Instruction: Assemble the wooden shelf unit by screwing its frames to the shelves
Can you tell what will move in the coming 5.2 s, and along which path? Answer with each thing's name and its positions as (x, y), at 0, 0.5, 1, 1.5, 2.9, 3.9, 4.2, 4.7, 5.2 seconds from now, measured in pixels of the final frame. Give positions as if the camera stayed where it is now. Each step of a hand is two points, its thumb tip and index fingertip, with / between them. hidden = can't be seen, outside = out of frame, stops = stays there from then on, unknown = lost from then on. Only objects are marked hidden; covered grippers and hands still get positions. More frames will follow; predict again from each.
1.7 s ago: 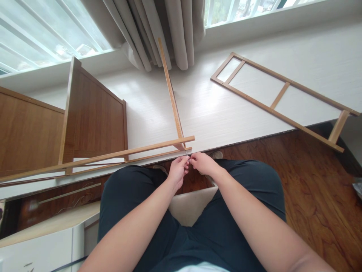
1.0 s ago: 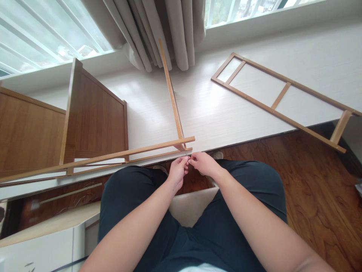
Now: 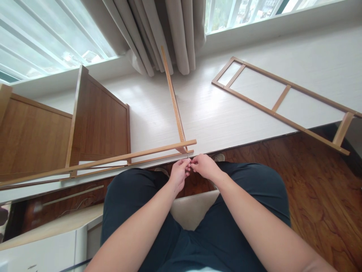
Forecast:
left hand: (193, 159)/(190, 163) (193, 159)/(190, 162) (191, 157)/(190, 163) (190, 158)/(191, 162) (190, 157)/(193, 163) (190, 161)/(192, 163) (187, 159)/(189, 167) (184, 158)/(188, 166) unknown
right hand: (192, 165)/(192, 169) (191, 164)/(191, 171) (189, 162)/(189, 168) stops

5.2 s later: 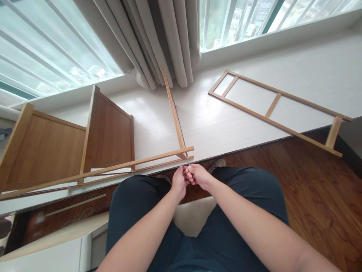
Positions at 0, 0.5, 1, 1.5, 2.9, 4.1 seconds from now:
wooden shelf unit with three shelves: (110, 138) (110, 138) (105, 143) (108, 144) hidden (102, 146)
small metal screwdriver: (189, 165) (189, 167) (186, 177) (192, 181) (236, 191) (231, 191)
right hand: (188, 168)/(187, 171) (187, 168)/(186, 172) (183, 180)/(185, 182) (190, 186)/(193, 188) (236, 194)/(232, 199) (233, 199)/(228, 191)

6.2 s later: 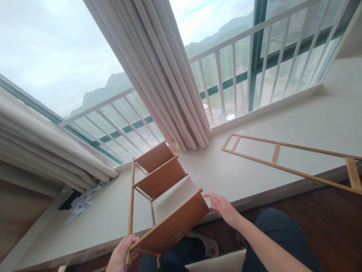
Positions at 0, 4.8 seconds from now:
ladder-shaped wooden side frame: (276, 154) (189, 191)
right hand: (210, 196)/(203, 197) (204, 252)/(207, 254)

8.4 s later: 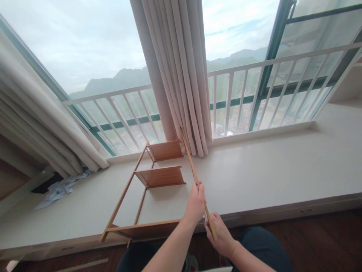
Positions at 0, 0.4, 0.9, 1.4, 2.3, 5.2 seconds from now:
ladder-shaped wooden side frame: (195, 178) (193, 180) (191, 181) (187, 186) (189, 184) hidden
left hand: (204, 182)/(203, 185) (202, 187)/(202, 189) (202, 198)/(199, 195) (197, 249)/(198, 222) outside outside

